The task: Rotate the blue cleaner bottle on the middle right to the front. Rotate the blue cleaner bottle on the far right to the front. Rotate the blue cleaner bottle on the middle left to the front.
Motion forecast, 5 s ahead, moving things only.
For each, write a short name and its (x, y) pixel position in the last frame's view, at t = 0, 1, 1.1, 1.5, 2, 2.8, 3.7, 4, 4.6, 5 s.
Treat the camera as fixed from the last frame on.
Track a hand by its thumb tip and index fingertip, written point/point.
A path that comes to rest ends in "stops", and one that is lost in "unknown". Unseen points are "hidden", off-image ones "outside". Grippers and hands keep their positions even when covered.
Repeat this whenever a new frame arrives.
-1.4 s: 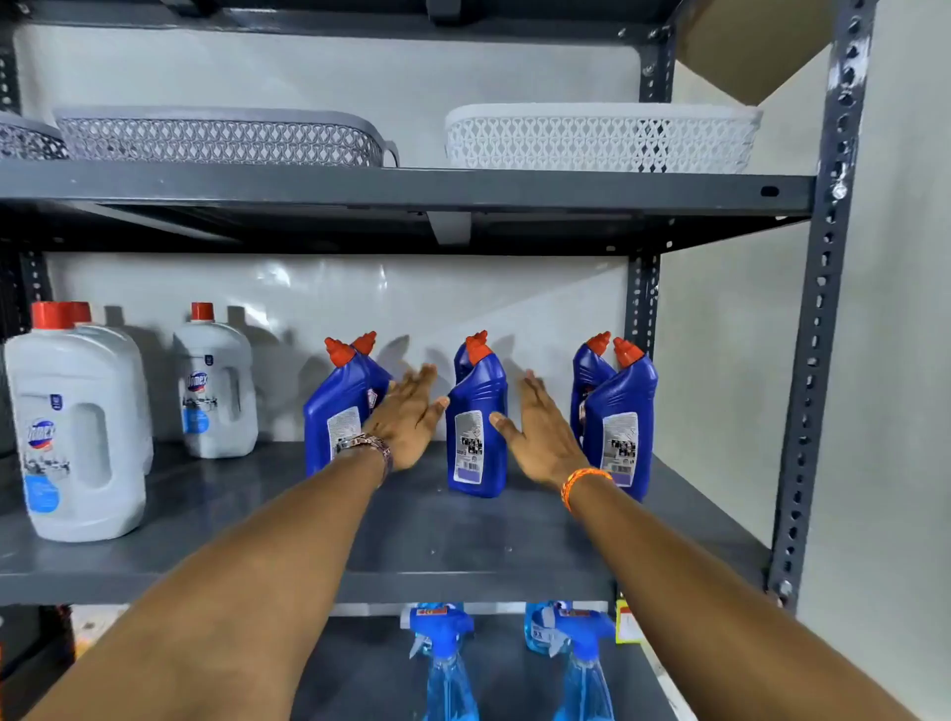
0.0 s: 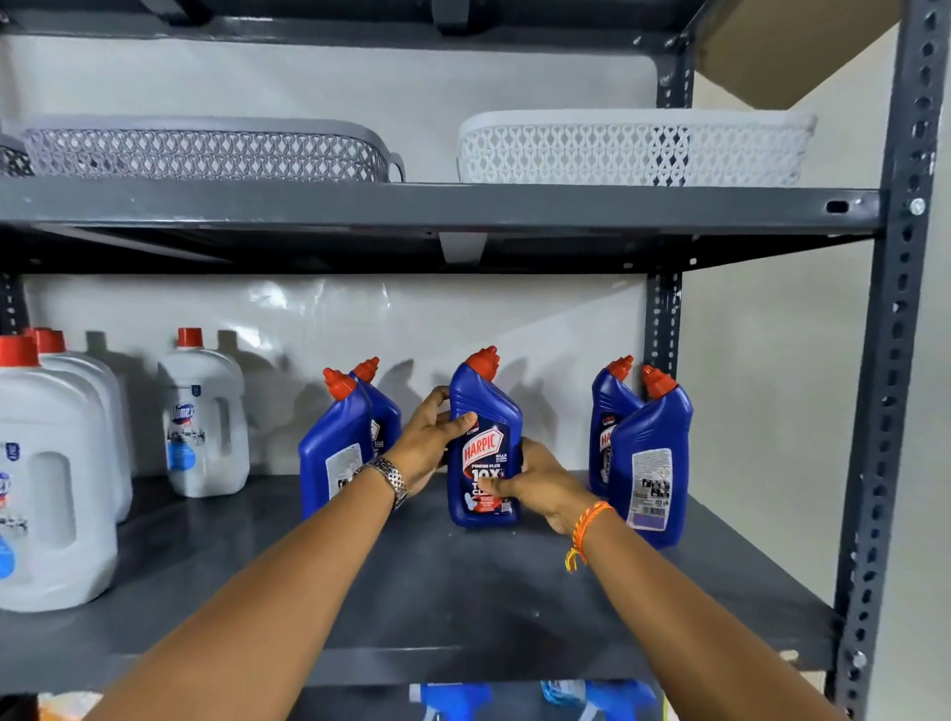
blue Harpic cleaner bottle: (649, 464) (649, 464) (649, 463) (651, 418) (636, 425) (644, 461) stops
blue Harpic cleaner bottle: (336, 453) (336, 453) (336, 453) (336, 453) (336, 453) (336, 453) (333, 440) (312, 404) (347, 463) (343, 468)
left hand: (475, 419)/(470, 402) (586, 435)/(579, 414) (619, 445)/(603, 429) (639, 396)/(628, 396) (630, 402)/(629, 397) (559, 422)/(551, 385) (312, 419)/(317, 419) (331, 373)/(317, 378) (325, 461)/(332, 451) (320, 489)/(331, 481)
right hand: (475, 489)/(485, 455) (653, 506)/(690, 464) (656, 524)/(666, 490) (649, 465)/(656, 448) (642, 469)/(652, 438) (674, 480)/(713, 428) (334, 493)/(354, 470) (303, 489)/(344, 457) (344, 519)/(369, 491) (350, 524)/(369, 499)

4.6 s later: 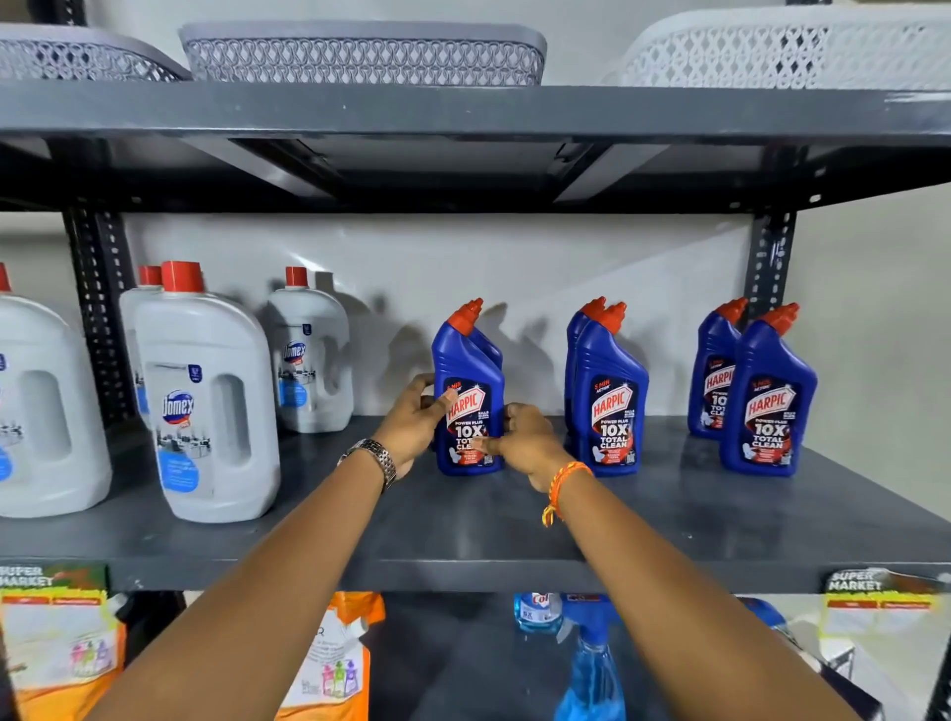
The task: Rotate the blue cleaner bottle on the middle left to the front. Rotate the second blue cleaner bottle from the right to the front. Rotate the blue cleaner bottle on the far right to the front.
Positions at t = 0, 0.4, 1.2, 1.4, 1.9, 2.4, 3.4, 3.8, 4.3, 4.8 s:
blue Harpic cleaner bottle: (608, 398) (608, 398) (608, 398) (608, 398) (608, 398) (615, 402) (613, 430) stops
blue Harpic cleaner bottle: (767, 400) (767, 400) (767, 400) (767, 400) (767, 400) (767, 400) (767, 400) (765, 401) (824, 428) (841, 437)
blue Harpic cleaner bottle: (468, 397) (467, 401) (462, 430) (462, 427) (454, 432) stops
left hand: (456, 392)/(456, 385) (454, 418)/(457, 412) (445, 457)/(446, 442) (445, 454)/(446, 441) (558, 432)/(553, 405) (597, 439)/(585, 429) (744, 440)/(735, 409) (753, 449)/(728, 425) (818, 491)/(781, 459) (831, 495)/(796, 460)
right hand: (471, 449)/(486, 425) (481, 453)/(489, 431) (481, 493)/(490, 458) (480, 491)/(488, 455) (644, 426)/(655, 414) (651, 436)/(632, 429) (824, 426)/(832, 400) (806, 440)/(785, 423) (869, 477)/(854, 445) (877, 487)/(867, 444)

